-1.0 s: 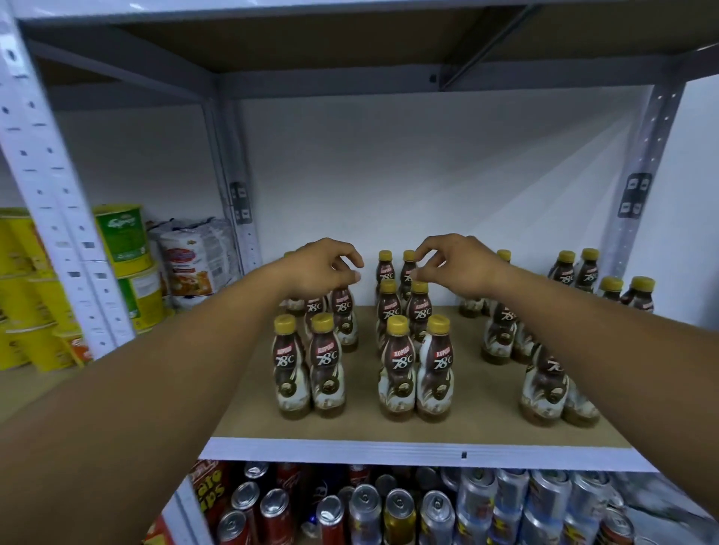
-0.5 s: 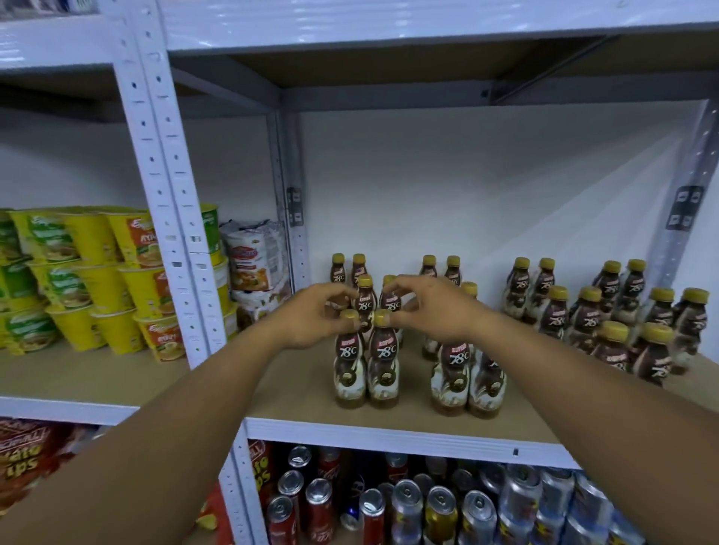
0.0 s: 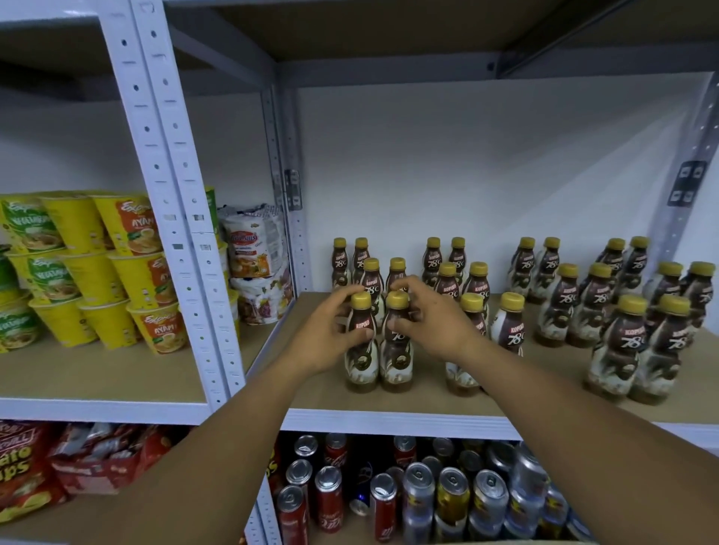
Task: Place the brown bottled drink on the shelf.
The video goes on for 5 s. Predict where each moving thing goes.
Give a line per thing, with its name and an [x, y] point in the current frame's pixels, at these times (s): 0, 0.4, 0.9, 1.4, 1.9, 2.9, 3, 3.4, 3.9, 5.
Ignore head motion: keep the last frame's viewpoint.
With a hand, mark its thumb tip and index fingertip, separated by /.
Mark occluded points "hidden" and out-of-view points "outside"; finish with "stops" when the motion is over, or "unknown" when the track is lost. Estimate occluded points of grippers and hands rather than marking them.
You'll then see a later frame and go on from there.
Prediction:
brown Kopiko bottle with yellow cap: [361, 345] [360, 345] [347, 348] [327, 351] [316, 351] stops
brown Kopiko bottle with yellow cap: [397, 344] [395, 344] [383, 347] [362, 350] [352, 350] stops
left hand: [371, 334]/[366, 288] [369, 334]/[365, 290] [356, 334]/[352, 291] [334, 338]/[332, 293] [323, 338]/[319, 293] [323, 337]/[316, 292] [324, 337]/[317, 292] [321, 337]/[317, 293] [323, 334]/[316, 289] [319, 316]/[302, 269]
right hand: [389, 323]/[389, 288] [386, 325]/[389, 293] [375, 326]/[378, 295] [353, 329]/[358, 298] [342, 329]/[346, 296] [341, 331]/[343, 295] [341, 330]/[343, 295] [342, 330]/[343, 295] [343, 327]/[345, 293] [340, 311]/[345, 285]

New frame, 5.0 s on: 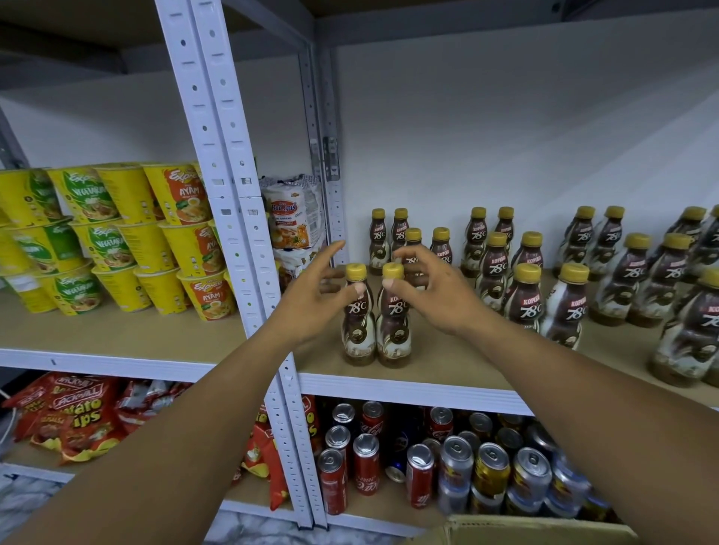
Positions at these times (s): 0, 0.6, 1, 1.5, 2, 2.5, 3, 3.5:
brown Kopiko bottle with yellow cap: [412, 262] [412, 262] [412, 262] [419, 259] [391, 256] [374, 261] stops
brown Kopiko bottle with yellow cap: [440, 258] [440, 258] [440, 258] [443, 256] [425, 258] [399, 257] stops
left hand: [363, 284]/[345, 237] [407, 220]/[406, 204] [411, 245]/[414, 226] [414, 249]/[416, 234] [390, 250]/[390, 230] [372, 253]/[374, 233] stops
right hand: [385, 280]/[390, 253] [450, 215]/[445, 206] [444, 240]/[439, 221] [442, 247]/[437, 231] [424, 248]/[421, 234] [400, 251]/[398, 236] [397, 254]/[393, 235] [397, 253]/[392, 233]

